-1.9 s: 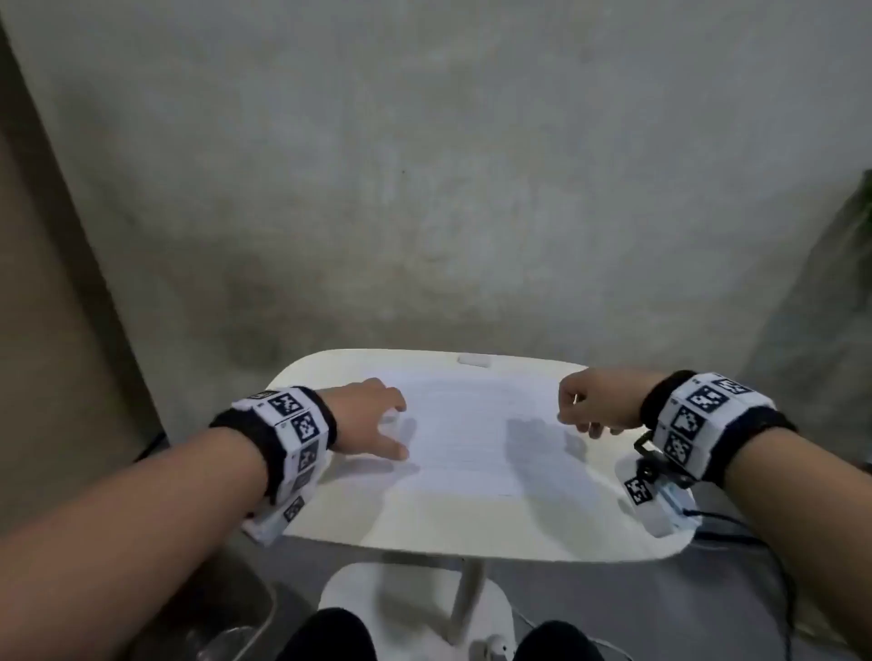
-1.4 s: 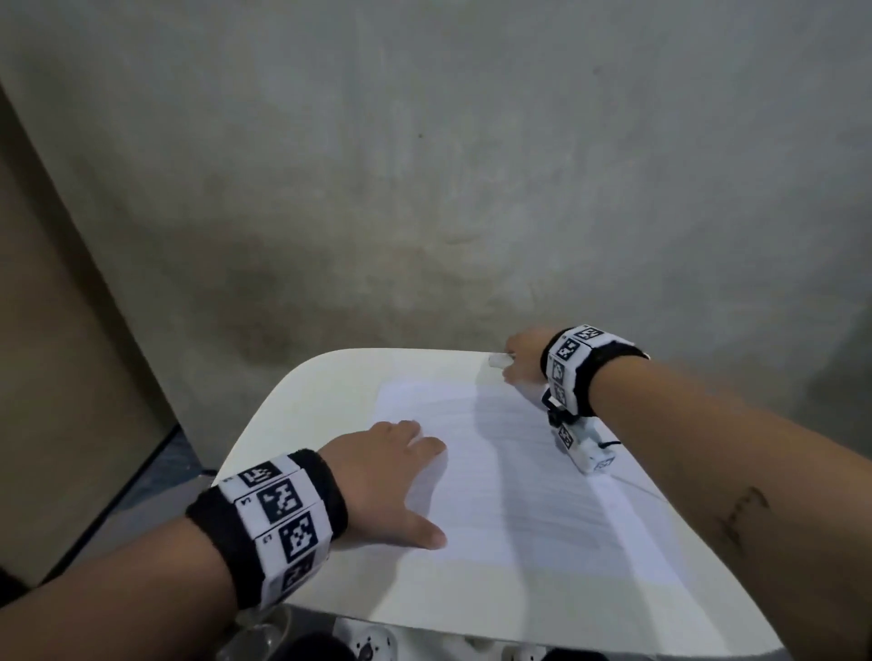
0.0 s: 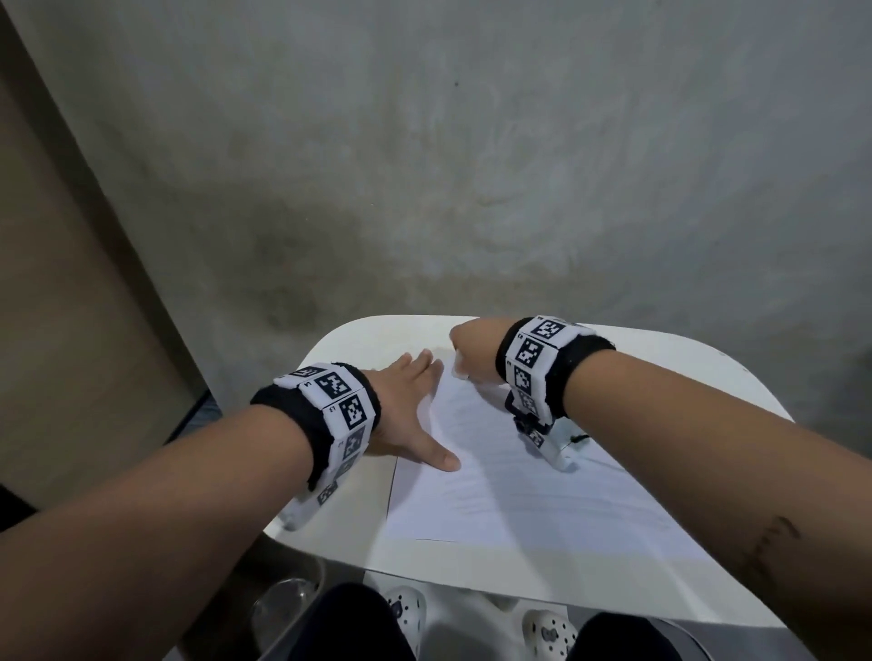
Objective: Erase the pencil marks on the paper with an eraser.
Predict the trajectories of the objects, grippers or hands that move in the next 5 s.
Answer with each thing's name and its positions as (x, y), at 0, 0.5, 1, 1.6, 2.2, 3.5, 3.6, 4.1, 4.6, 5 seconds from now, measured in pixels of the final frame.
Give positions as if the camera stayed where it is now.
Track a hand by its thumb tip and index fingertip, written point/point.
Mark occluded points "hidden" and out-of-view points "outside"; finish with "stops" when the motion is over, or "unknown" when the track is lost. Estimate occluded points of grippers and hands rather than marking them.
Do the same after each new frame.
small white eraser: (459, 365) (458, 366) (466, 366) (476, 367) hidden hidden (454, 377) (452, 394) (450, 397) (461, 391)
right hand: (467, 369)/(474, 369) (467, 375)/(473, 372) (492, 388)/(493, 383) (483, 388)/(483, 369) (479, 378)/(489, 379) (445, 395)/(437, 385) (465, 398)/(467, 387) (475, 394)/(472, 374) (472, 396)/(469, 381) (509, 378)/(503, 359)

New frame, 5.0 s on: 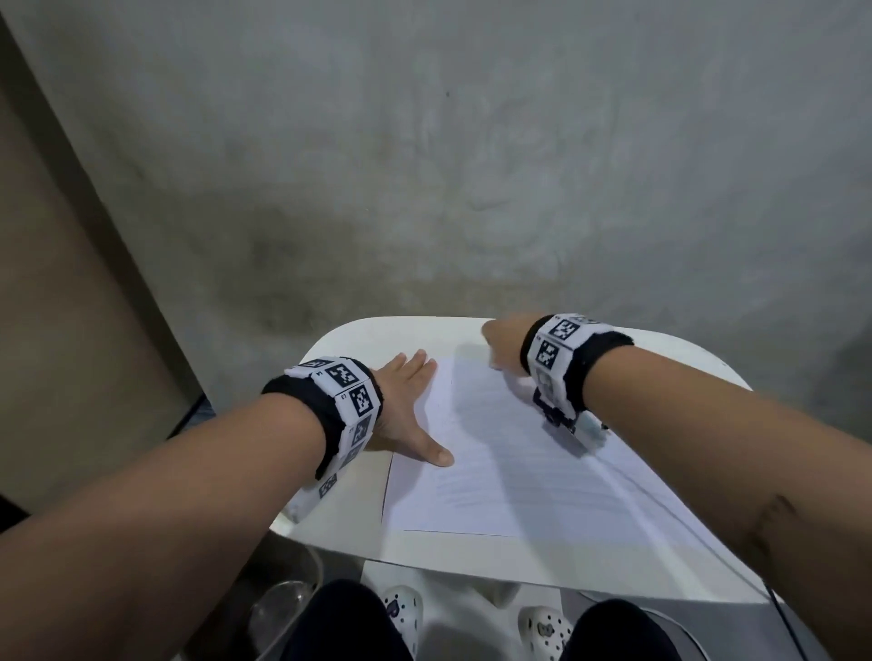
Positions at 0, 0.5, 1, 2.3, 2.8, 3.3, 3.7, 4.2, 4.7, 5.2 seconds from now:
small white eraser: (454, 389) (467, 380) (480, 372) (494, 353) (502, 352) (467, 386) (499, 359) (497, 365) (478, 373) (480, 378)
left hand: (446, 462)/(429, 360) (447, 462)/(430, 358) (447, 462)/(432, 358) (446, 461)/(431, 357) (482, 456)/(464, 352) (481, 457)/(472, 356) (477, 463)/(464, 354) (476, 464)/(463, 356) stops
right hand: (500, 377)/(495, 358) (493, 384)/(490, 370) (494, 379)/(498, 371) (505, 360)/(505, 356) (508, 356)/(515, 356) (480, 380)/(474, 380) (507, 361)/(500, 352) (508, 373)/(503, 362) (492, 387)/(490, 378) (502, 377)/(502, 370)

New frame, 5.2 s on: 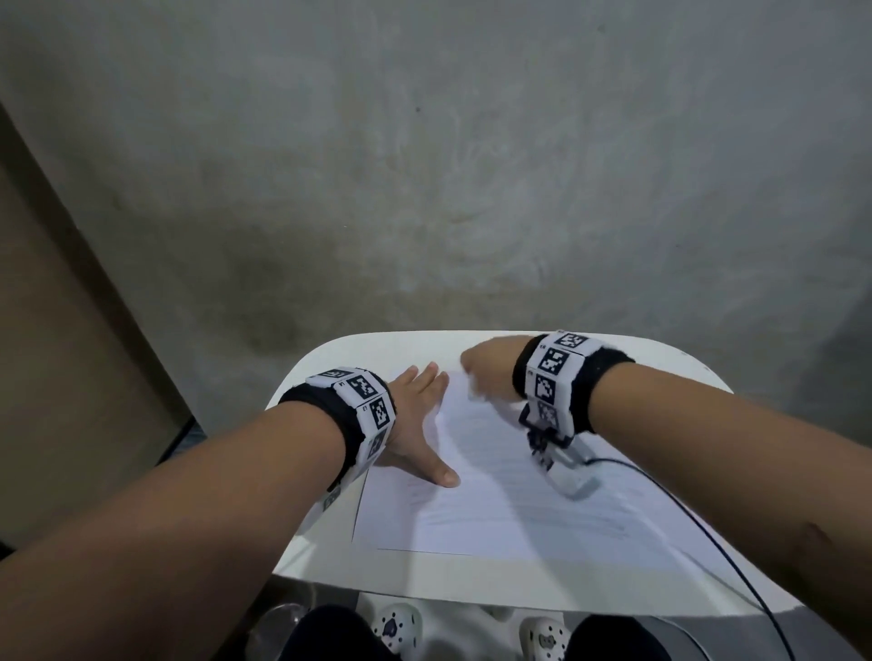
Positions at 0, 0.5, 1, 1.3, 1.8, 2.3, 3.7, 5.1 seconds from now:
small white eraser: (463, 392) (466, 396) (469, 401) (468, 386) (456, 388) (467, 400) (518, 337) (500, 376)
left hand: (453, 486)/(448, 370) (452, 485)/(446, 372) (451, 485)/(446, 372) (451, 486)/(445, 373) (456, 485)/(451, 376) (451, 485)/(445, 371) (443, 484)/(432, 370) (485, 484)/(463, 370)
right hand: (485, 390)/(485, 383) (497, 387)/(495, 383) (495, 397)/(485, 389) (477, 399)/(477, 390) (465, 395)/(463, 382) (492, 392)/(496, 388) (515, 351)/(510, 353) (505, 385)/(501, 372)

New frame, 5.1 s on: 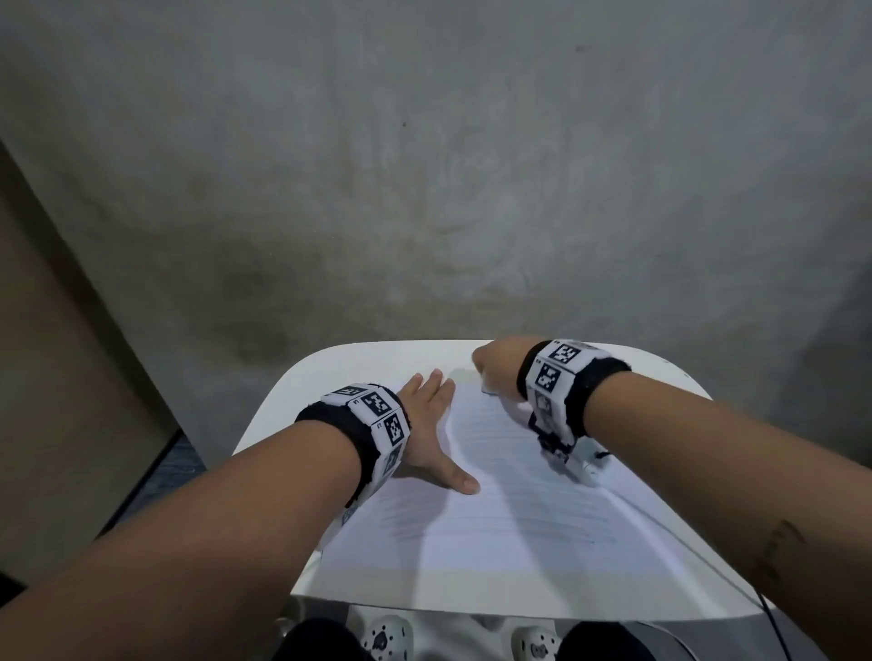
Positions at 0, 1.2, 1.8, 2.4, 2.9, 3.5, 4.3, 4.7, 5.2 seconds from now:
small white eraser: (486, 384) (476, 399) (497, 389) (504, 385) (496, 380) (505, 381) (517, 381) (491, 409) (490, 413)
right hand: (492, 394)/(487, 381) (485, 403)/(483, 395) (503, 392)/(503, 382) (503, 386)/(509, 382) (499, 395)/(503, 384) (502, 399)/(501, 392) (521, 385)/(524, 380) (502, 408)/(506, 403) (507, 404)/(509, 399)

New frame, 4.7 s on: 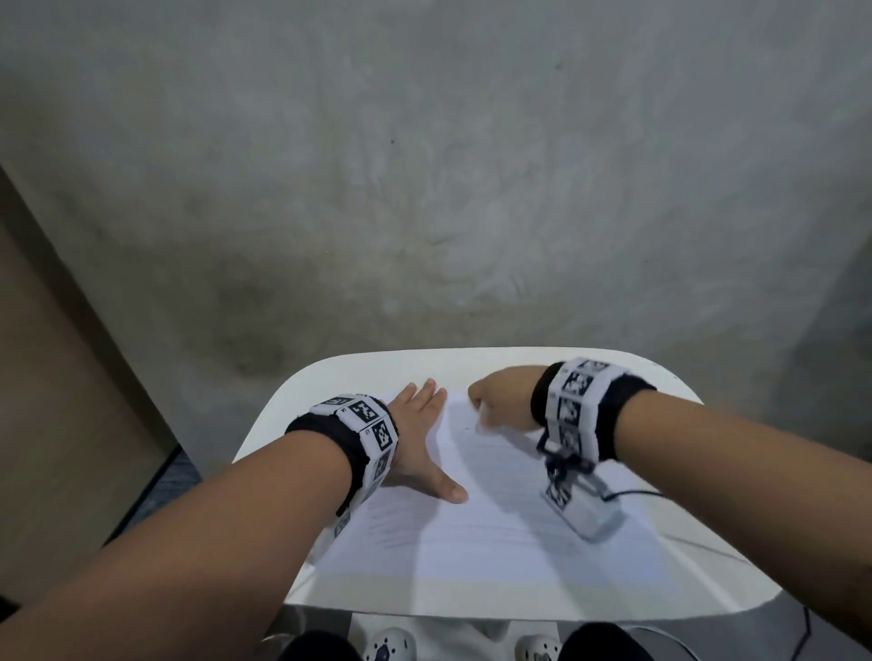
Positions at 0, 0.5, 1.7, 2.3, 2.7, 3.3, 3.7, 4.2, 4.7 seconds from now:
small white eraser: (484, 416) (483, 420) hidden hidden (531, 359) (493, 398) (478, 417) hidden hidden
left hand: (459, 500)/(442, 388) (460, 501)/(443, 388) (460, 500)/(443, 389) (459, 501)/(442, 389) (459, 501)/(443, 388) (489, 495)/(473, 386) (487, 498)/(475, 386) (484, 499)/(470, 387) (472, 498)/(450, 386)
right hand: (494, 415)/(499, 409) (499, 411)/(501, 406) (500, 392)/(503, 386) (528, 393)/(528, 392) (529, 368)/(527, 371) (492, 397)/(487, 389) (492, 416)/(495, 413) (506, 411)/(509, 412) (481, 400)/(489, 401)

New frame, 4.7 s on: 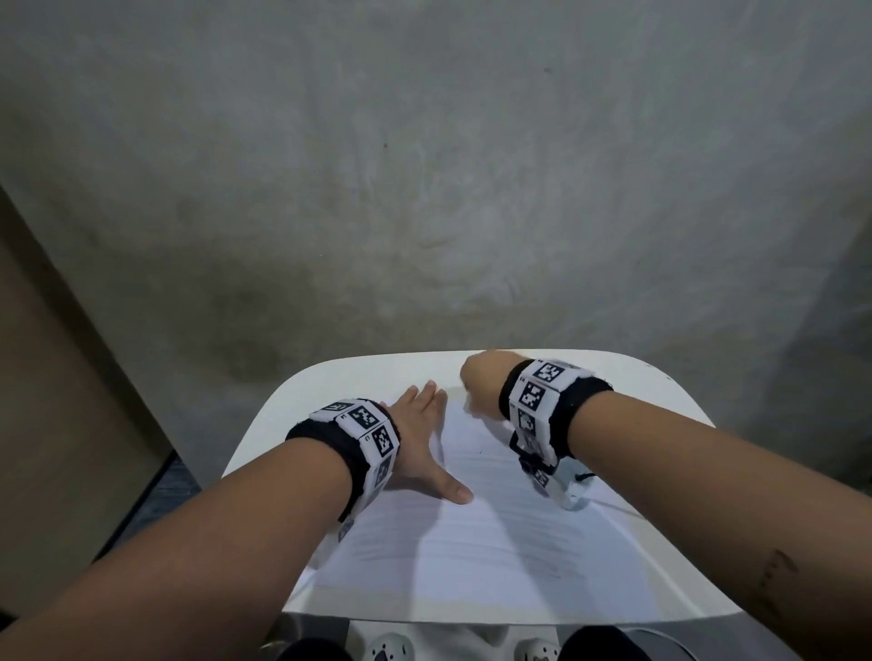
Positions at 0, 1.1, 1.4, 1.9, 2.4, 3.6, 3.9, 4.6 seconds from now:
small white eraser: hidden hidden (521, 368) (506, 401) (498, 416) (499, 429) (510, 405) hidden
left hand: (467, 500)/(445, 388) (475, 491)/(453, 395) (473, 493)/(448, 383) (510, 509)/(497, 396) stops
right hand: (476, 402)/(484, 403) (458, 426)/(463, 412) (526, 374)/(529, 376) (517, 397)/(525, 408) (512, 412)/(520, 421) (517, 412)/(524, 415) (525, 401)/(538, 400) (536, 410)/(563, 397)

